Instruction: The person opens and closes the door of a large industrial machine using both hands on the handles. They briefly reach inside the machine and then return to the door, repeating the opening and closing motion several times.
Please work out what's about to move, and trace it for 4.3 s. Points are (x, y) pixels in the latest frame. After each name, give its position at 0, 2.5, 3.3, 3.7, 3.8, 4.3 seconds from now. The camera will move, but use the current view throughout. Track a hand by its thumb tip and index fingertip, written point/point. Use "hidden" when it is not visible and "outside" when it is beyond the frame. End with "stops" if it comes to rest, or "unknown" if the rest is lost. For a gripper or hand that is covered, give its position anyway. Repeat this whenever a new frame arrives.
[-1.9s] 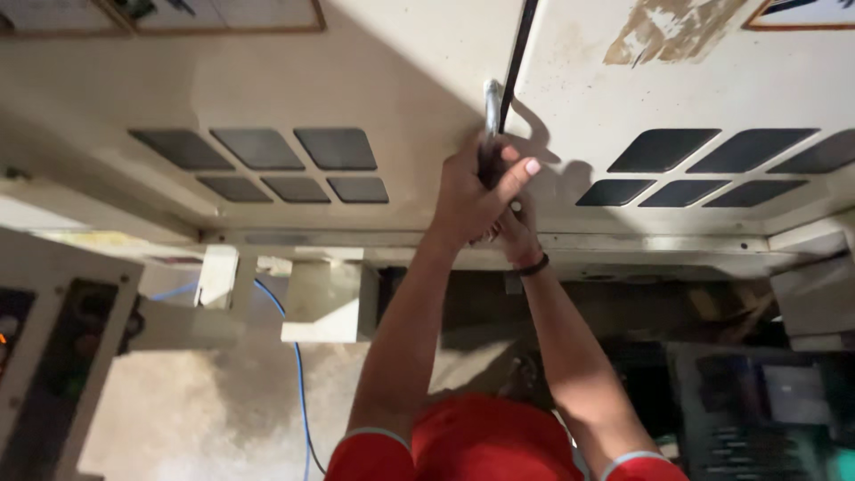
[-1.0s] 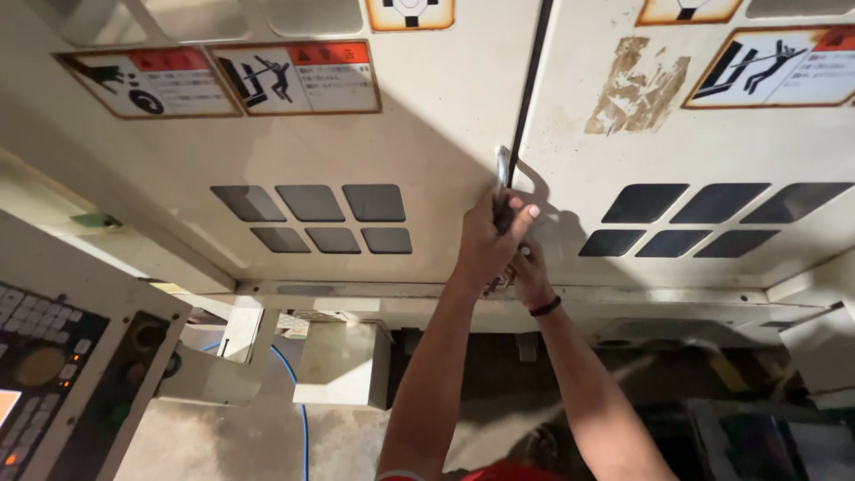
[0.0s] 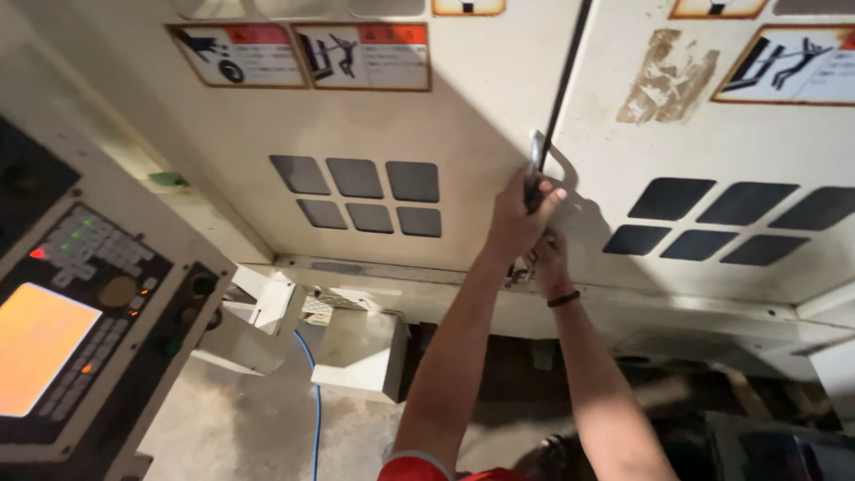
cream sliding machine door with torn sticker residue: (695, 154) hidden hidden (607, 216) (607, 211) (642, 161)
left hand: (560, 192)/(543, 189) (578, 161)/(558, 129) (577, 182)/(560, 183) (585, 188)/(568, 176) (585, 189)/(570, 175) (573, 197)/(557, 182)
right hand: (531, 224)/(528, 237) (568, 203)/(556, 220) (554, 213)/(550, 220) (548, 213)/(545, 214) (549, 214)/(546, 211) (540, 229)/(534, 225)

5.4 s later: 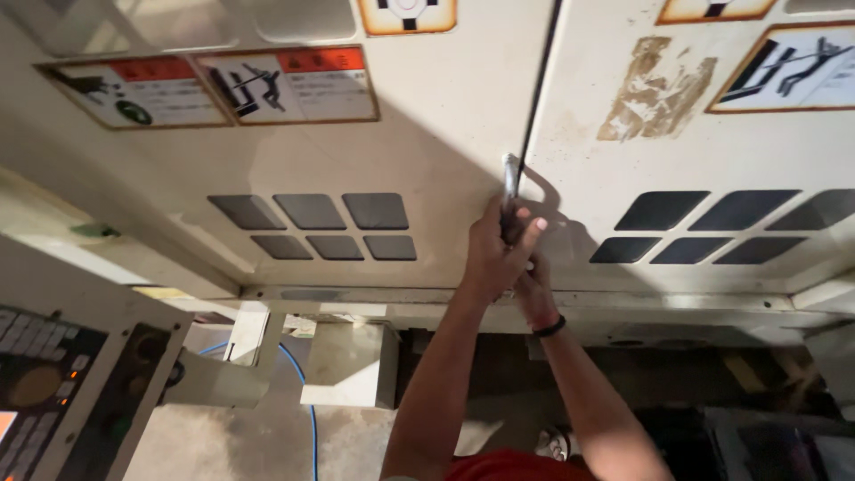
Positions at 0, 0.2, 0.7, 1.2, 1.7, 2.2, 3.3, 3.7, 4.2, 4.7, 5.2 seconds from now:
cream sliding machine door with torn sticker residue: (681, 160) (692, 160) (693, 154) (703, 157) (694, 163) (693, 161) (693, 167) (691, 169) (691, 172) (683, 172) (659, 176)
left hand: (540, 223)/(522, 215) (539, 224)/(521, 214) (542, 222)/(524, 212) (552, 216)/(534, 203) (544, 212)/(527, 201) (543, 209)/(526, 199) (533, 217)/(533, 200) (528, 212)/(532, 209) (525, 205)/(537, 200) (524, 211)/(529, 200) (508, 213)/(511, 202)
right hand: (511, 260)/(504, 241) (509, 261)/(502, 244) (508, 256)/(506, 236) (512, 245)/(513, 220) (507, 245)/(507, 221) (506, 245)/(507, 217) (502, 249)/(506, 227) (499, 250)/(503, 232) (496, 253)/(503, 241) (497, 261)/(497, 243) (482, 273)/(481, 255)

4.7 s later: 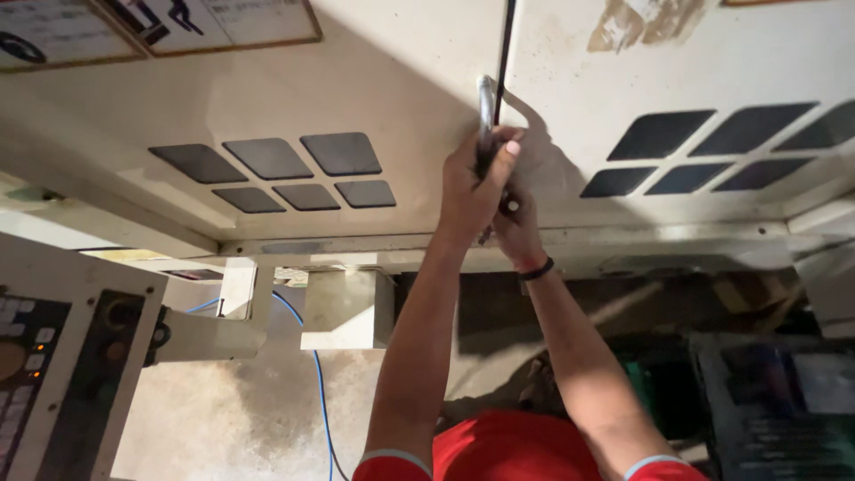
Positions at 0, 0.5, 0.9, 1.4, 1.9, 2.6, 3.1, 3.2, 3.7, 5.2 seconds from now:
cream sliding machine door with torn sticker residue: (685, 91) (660, 97) (659, 95) (699, 80) (722, 65) (725, 64) (712, 63) stops
left hand: (511, 145)/(515, 132) (493, 149)/(495, 136) (498, 153)/(498, 141) (522, 151)/(515, 136) (540, 146)/(534, 126) stops
right hand: (485, 201)/(485, 181) (471, 214)/(469, 195) (475, 217)/(471, 188) (491, 209)/(491, 183) (504, 192)/(506, 167) (508, 185)/(506, 166) (504, 183)/(504, 157) stops

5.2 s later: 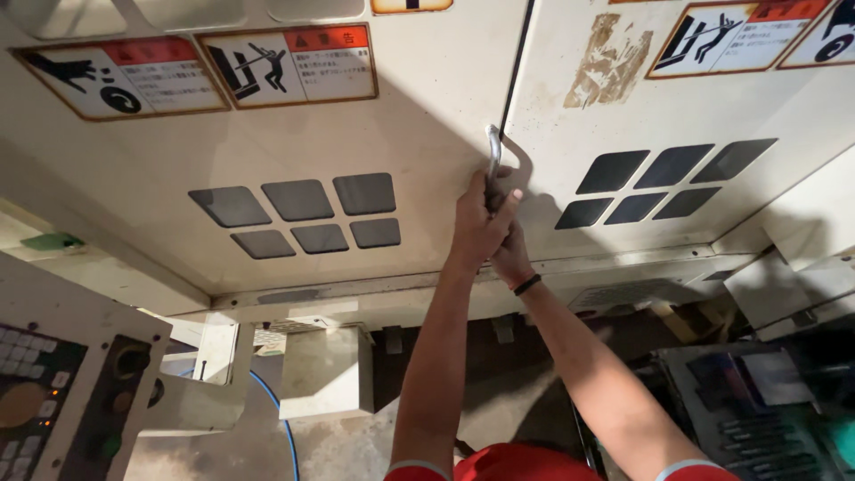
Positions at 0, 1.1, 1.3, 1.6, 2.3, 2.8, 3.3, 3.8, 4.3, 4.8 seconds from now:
cream sliding machine door with torn sticker residue: (636, 126) (646, 125) (645, 126) (645, 129) (641, 126) (627, 135) (618, 140) (604, 142) (594, 148) (627, 159)
left hand: (516, 193)/(507, 173) (524, 196)/(513, 171) (524, 195)/(513, 170) (523, 197)/(511, 173) (518, 198)/(507, 172) (507, 201)/(496, 178) (500, 203)/(487, 180) (487, 197)/(474, 177) (483, 203)/(467, 186) (508, 218)/(498, 190)
right hand: (477, 227)/(480, 203) (480, 226)/(485, 204) (481, 224)/(486, 201) (481, 226)/(482, 210) (478, 230)/(484, 205) (468, 236)/(470, 218) (461, 247)/(461, 231) (455, 247)/(450, 224) (446, 253)/(445, 231) (469, 248)/(474, 234)

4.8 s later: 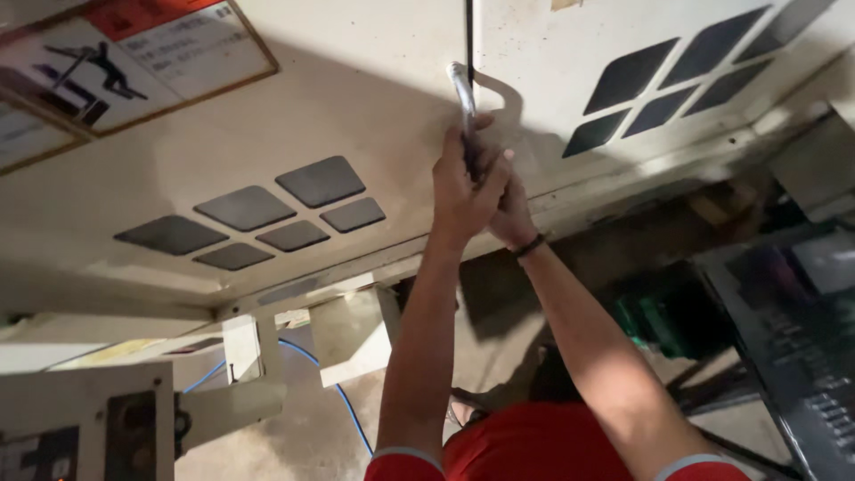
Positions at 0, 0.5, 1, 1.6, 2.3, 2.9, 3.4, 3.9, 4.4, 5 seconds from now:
cream sliding machine door with torn sticker residue: (641, 40) (653, 14) (614, 15) (616, 11) outside (617, 1) (618, 3) (618, 1) (613, 3) outside
left hand: (505, 154)/(487, 122) (506, 147)/(483, 120) (487, 144)/(461, 116) (489, 143)/(466, 113) (488, 130)/(465, 104) (481, 127)/(464, 102) (481, 121)/(463, 96) stops
right hand: (469, 189)/(471, 172) (478, 186)/(473, 159) (467, 187)/(455, 161) (464, 180)/(456, 158) (462, 167)/(463, 134) (465, 168)/(475, 125) (462, 167)/(474, 120) (463, 167)/(473, 118) (460, 170)/(470, 117) (460, 176)/(470, 121)

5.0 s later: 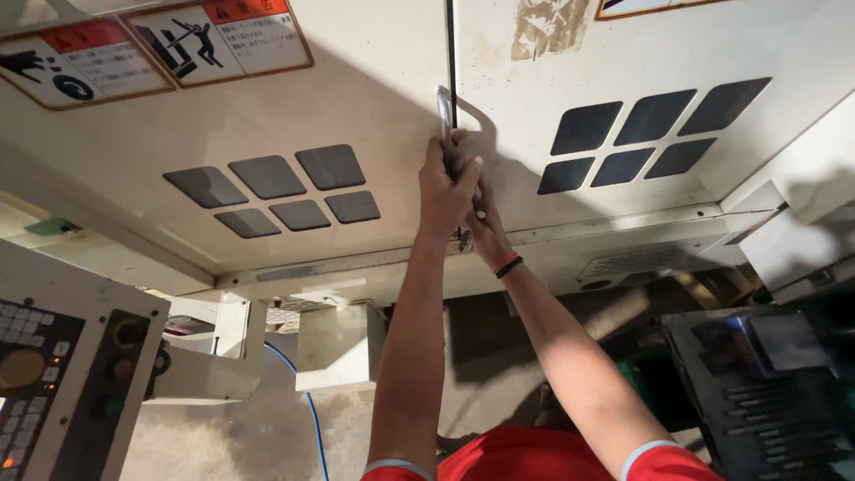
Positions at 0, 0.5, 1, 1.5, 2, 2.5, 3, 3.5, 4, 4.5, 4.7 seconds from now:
cream sliding machine door with torn sticker residue: (603, 81) (608, 79) (606, 78) (603, 86) (605, 86) (649, 84) (674, 82) (657, 86) (617, 96) (615, 101) (616, 103)
left hand: (476, 159)/(463, 135) (481, 160)/(469, 136) (478, 160)/(466, 138) (475, 157)/(464, 137) (472, 153)/(463, 137) (475, 153)/(464, 135) (478, 151)/(465, 135) (477, 151)/(466, 144) (479, 161)/(467, 149) (476, 170)/(463, 154) (476, 174)/(463, 157)
right hand: (458, 207)/(474, 162) (463, 206)/(479, 164) (463, 206)/(476, 165) (464, 202)/(475, 166) (462, 200)/(474, 161) (497, 192)/(512, 158) (518, 193)/(534, 162) (500, 202)/(517, 169) (464, 224)/(484, 185) (463, 232)/(463, 214) (464, 235)/(462, 225)

